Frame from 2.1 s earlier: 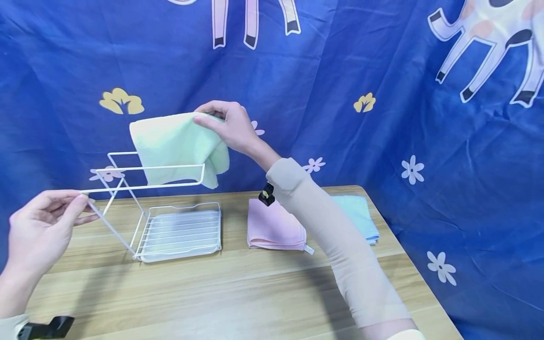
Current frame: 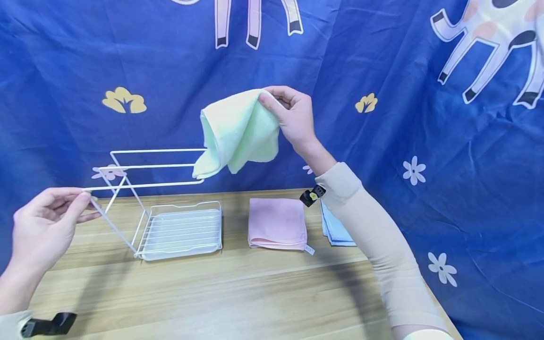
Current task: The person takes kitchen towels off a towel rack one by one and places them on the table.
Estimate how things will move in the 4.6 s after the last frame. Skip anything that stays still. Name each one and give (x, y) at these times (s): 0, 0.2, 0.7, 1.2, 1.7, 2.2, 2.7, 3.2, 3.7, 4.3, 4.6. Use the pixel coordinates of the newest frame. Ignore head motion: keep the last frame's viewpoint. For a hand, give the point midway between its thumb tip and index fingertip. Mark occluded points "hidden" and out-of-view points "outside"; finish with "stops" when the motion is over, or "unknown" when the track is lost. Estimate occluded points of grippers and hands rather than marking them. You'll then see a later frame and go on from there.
light green towel: (239, 131) (248, 136) (269, 159) (279, 178) (283, 200) (287, 228) (287, 251) (282, 280) (284, 287) (289, 284) (290, 283)
right hand: (246, 93) (250, 98) (263, 122) (269, 145) (274, 169) (278, 198) (278, 220) (272, 247) (274, 253) (282, 249) (284, 248)

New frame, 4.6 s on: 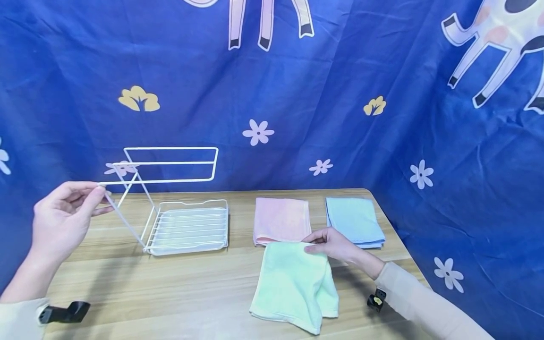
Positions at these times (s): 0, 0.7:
right hand: (290, 249) (282, 257)

